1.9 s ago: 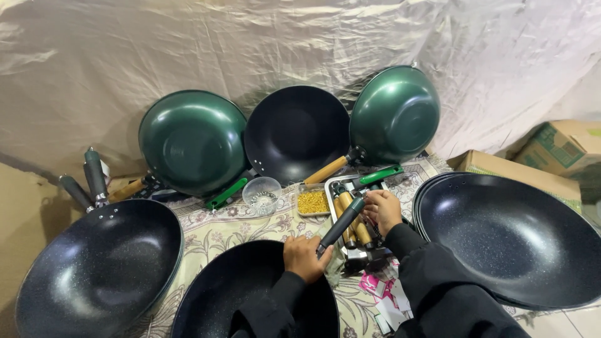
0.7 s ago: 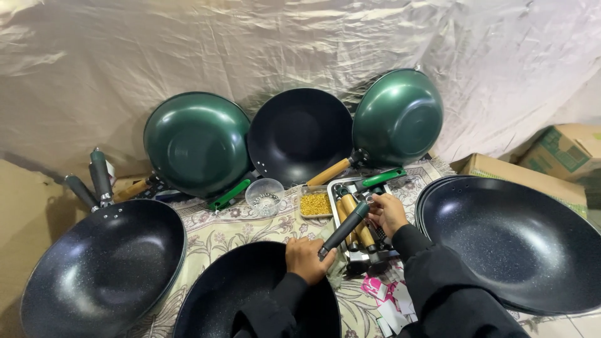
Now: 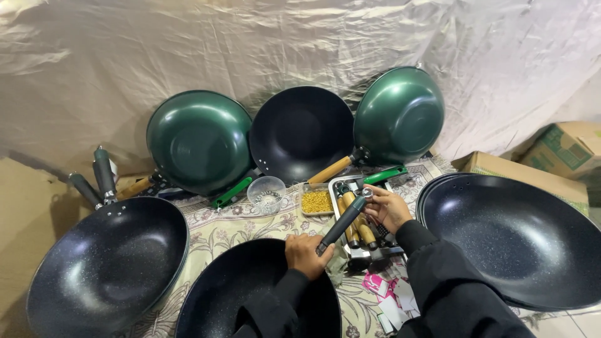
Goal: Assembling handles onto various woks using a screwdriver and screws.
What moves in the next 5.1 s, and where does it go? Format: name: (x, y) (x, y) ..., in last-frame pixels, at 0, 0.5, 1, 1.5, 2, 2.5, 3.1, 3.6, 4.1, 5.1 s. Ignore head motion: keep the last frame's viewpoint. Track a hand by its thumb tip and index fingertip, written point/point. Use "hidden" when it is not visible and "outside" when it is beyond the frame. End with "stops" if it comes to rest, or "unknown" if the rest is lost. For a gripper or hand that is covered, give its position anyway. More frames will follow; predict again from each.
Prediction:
right hand: (372, 198)/(364, 185) (369, 192)/(366, 186) (368, 189)/(370, 192) stops

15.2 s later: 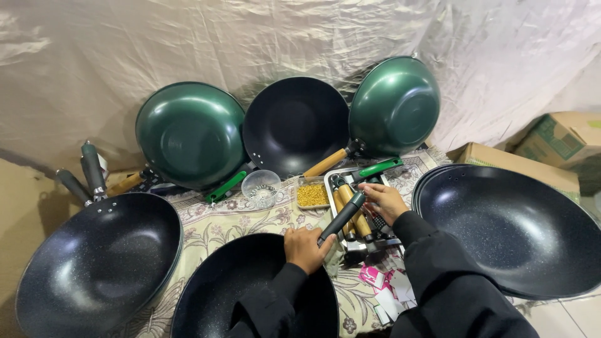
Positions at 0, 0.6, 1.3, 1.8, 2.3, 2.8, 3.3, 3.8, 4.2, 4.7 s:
right hand: (362, 187)/(359, 184) (361, 191)/(363, 185) (370, 195)/(362, 191) (364, 190)/(365, 185) (359, 188)/(367, 200) (366, 180)/(368, 195) (367, 190)/(361, 184) stops

